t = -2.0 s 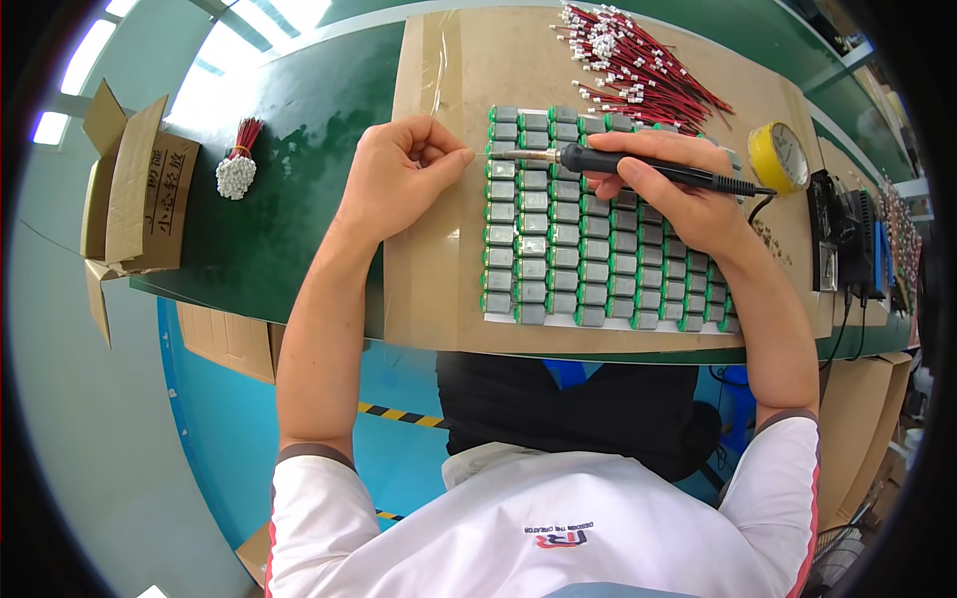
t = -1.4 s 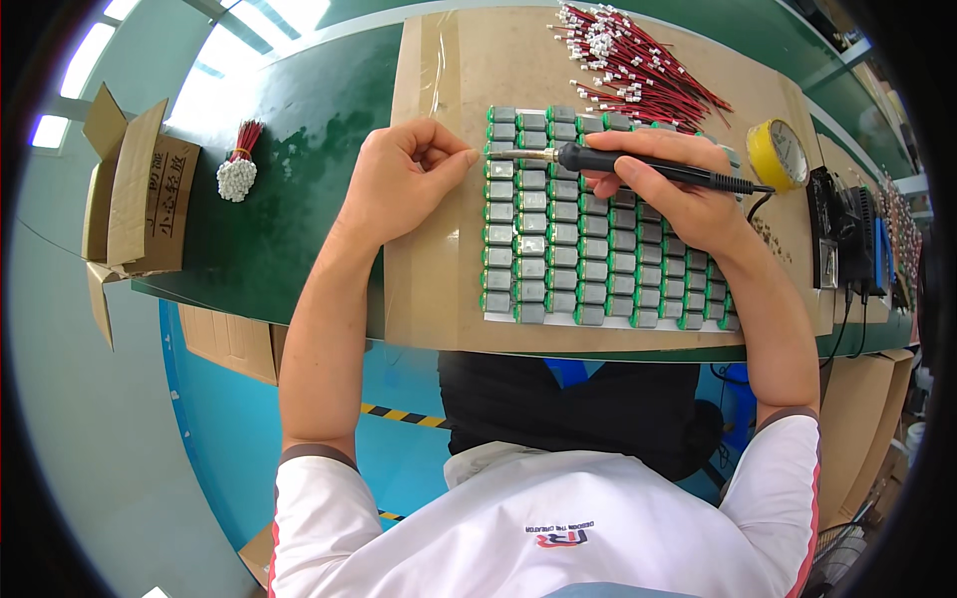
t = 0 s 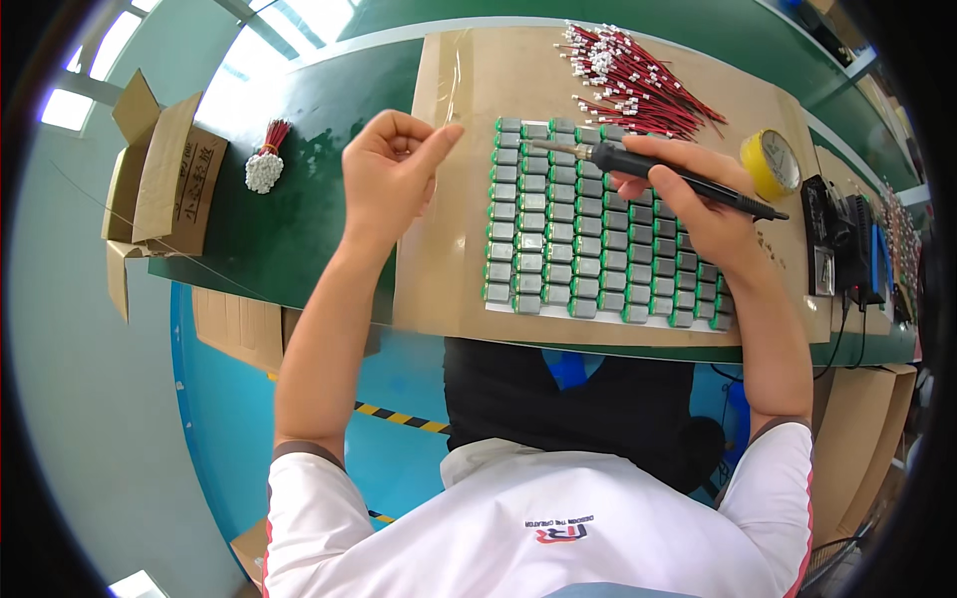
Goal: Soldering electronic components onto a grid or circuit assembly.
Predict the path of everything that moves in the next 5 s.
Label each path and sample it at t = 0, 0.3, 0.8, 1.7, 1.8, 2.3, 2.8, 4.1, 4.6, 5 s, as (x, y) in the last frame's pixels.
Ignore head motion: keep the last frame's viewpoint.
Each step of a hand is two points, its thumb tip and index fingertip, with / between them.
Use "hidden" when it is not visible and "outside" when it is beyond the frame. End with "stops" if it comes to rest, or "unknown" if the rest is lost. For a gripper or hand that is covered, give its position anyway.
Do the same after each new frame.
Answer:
black soldering iron: (655, 167) (626, 171) (620, 174) (618, 176) (619, 176) (619, 175) (628, 178) (618, 185) (618, 184) (625, 180)
thin silver solder wire: (468, 129) (470, 156) (476, 166) (482, 167) (482, 167) (482, 162) (465, 156) (479, 176) (483, 176) (475, 164)
left hand: (446, 123)/(431, 141) (458, 158)/(453, 165) (467, 167)/(459, 179) (470, 167)/(463, 179) (470, 167)/(463, 178) (470, 163)/(465, 171) (452, 153)/(446, 168) (470, 177)/(463, 186) (473, 179)/(466, 187) (463, 169)/(452, 179)
right hand: (657, 175)/(627, 140) (626, 176)/(595, 146) (621, 180)/(592, 152) (620, 183)/(588, 154) (620, 183)/(588, 155) (619, 183)/(589, 156) (622, 184)/(592, 156) (617, 190)/(589, 167) (617, 190)/(589, 167) (626, 185)/(595, 157)

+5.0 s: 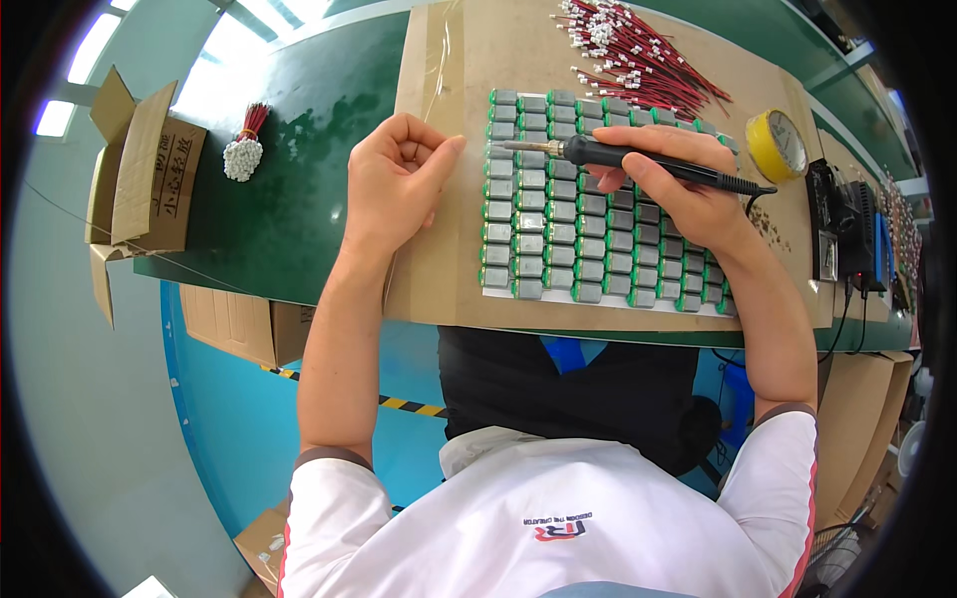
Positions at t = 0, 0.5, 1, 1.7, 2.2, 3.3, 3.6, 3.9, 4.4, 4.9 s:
black soldering iron: (632, 157) (628, 165) (630, 164) (632, 161) (654, 148) (628, 165) (625, 166) stops
thin silver solder wire: (470, 139) (472, 157) (475, 159) (471, 152) (499, 198) (469, 157) (472, 157) (474, 157) (471, 164) (476, 170)
left hand: (456, 145)/(445, 155) (463, 159)/(453, 169) (466, 161)/(457, 169) (459, 158)/(450, 165) (482, 198)/(480, 188) (461, 162)/(455, 170) (462, 164)/(458, 172) (465, 163)/(458, 172) stops

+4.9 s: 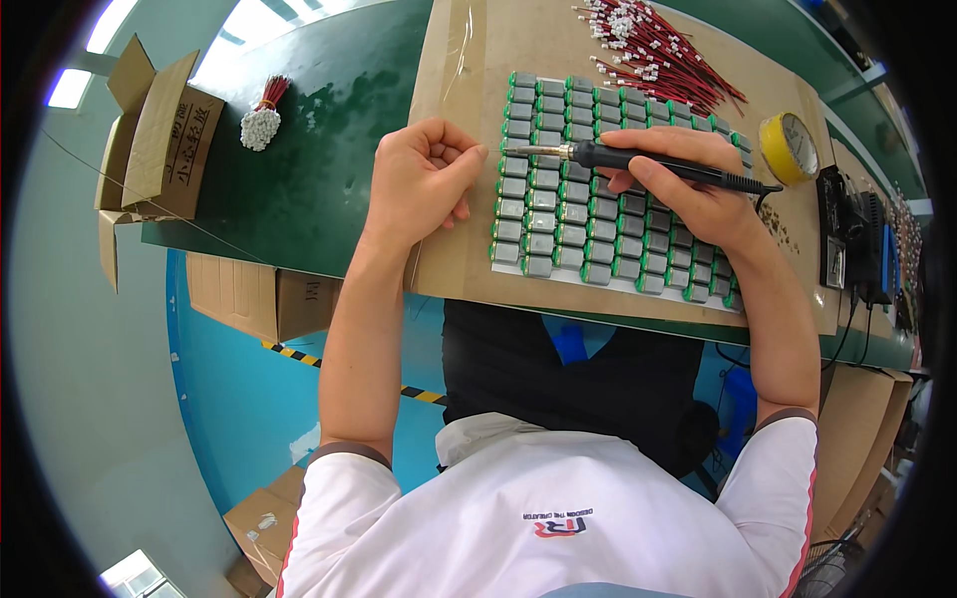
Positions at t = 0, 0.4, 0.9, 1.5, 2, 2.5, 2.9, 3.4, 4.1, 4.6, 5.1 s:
thin silver solder wire: (492, 149) (492, 149) (494, 150) (487, 131) (473, 145) (481, 155) (484, 155) (486, 156) (485, 155) (487, 167) (490, 167)
left hand: (481, 148)/(475, 158) (480, 152)/(475, 161) (483, 153)/(478, 161) (480, 137)/(472, 150) (463, 148)/(455, 157) (472, 160)/(465, 169) (473, 158)/(469, 167) (476, 160)/(471, 168) (475, 160)/(470, 168) (476, 169)/(469, 178) (478, 171)/(472, 179)

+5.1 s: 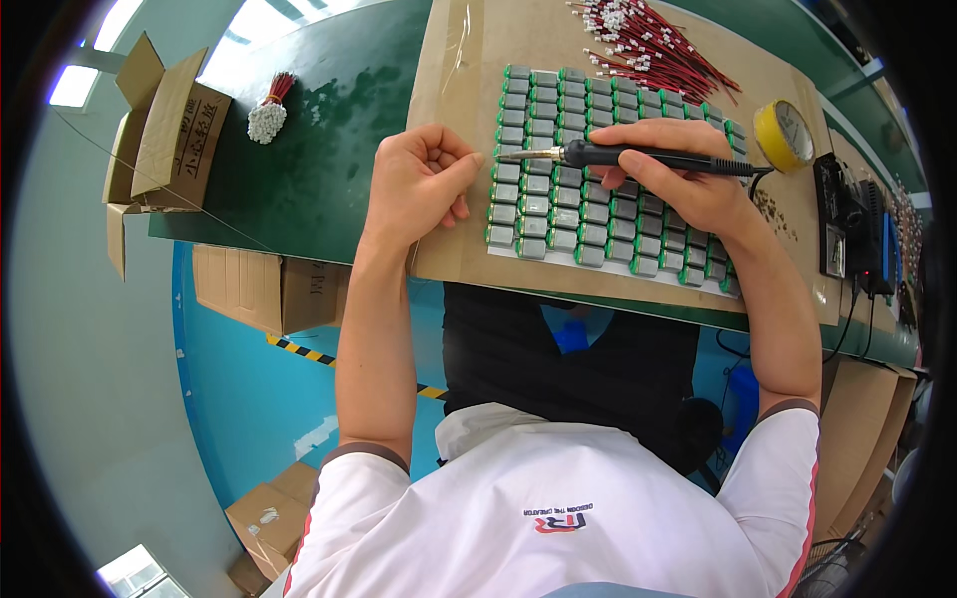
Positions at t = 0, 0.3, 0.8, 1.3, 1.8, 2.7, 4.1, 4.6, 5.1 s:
black soldering iron: (633, 157) (633, 158) (632, 157) (655, 132) (666, 122) (718, 100) (633, 162) stops
thin silver solder wire: (487, 155) (489, 156) (491, 155) (500, 164) (542, 195) (457, 127) (478, 157) stops
left hand: (476, 159)/(469, 168) (478, 159)/(472, 167) (482, 158)/(474, 167) (486, 170)/(480, 168) (526, 196)/(520, 186) (450, 135)/(435, 150) (468, 162)/(464, 167) stops

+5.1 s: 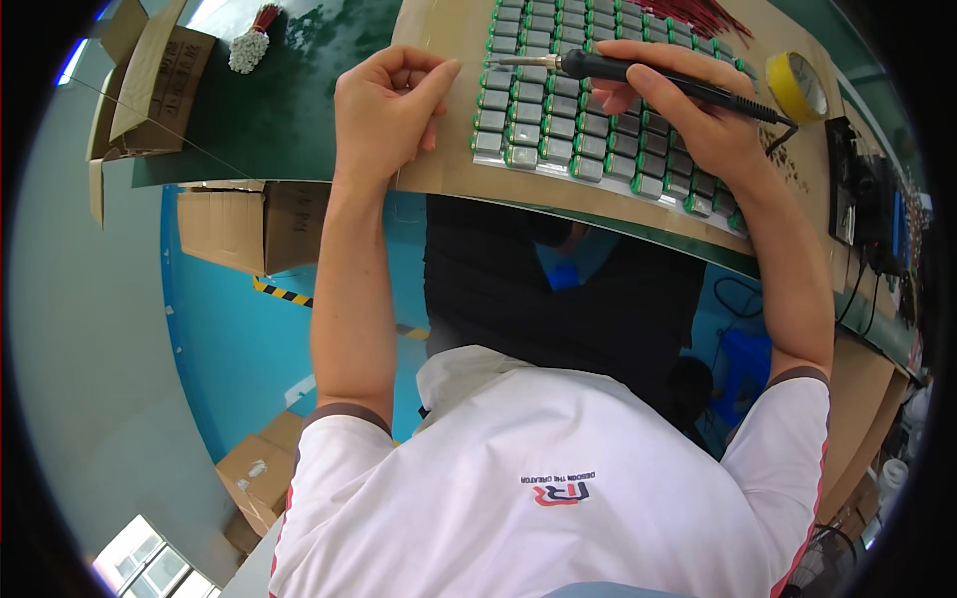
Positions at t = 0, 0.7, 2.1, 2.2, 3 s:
black soldering iron: (643, 72) (657, 97) (639, 93) (639, 94) (649, 91)
thin silver solder wire: (467, 63) (456, 77) (469, 85) (470, 85) (453, 55)
left hand: (455, 68)/(447, 76) (445, 81)/(438, 91) (460, 88)/(451, 94) (459, 88)/(451, 95) (445, 65)/(430, 83)
right hand: (637, 76)/(602, 47) (632, 101)/(605, 71) (630, 99)/(598, 69) (630, 99)/(597, 69) (640, 96)/(606, 65)

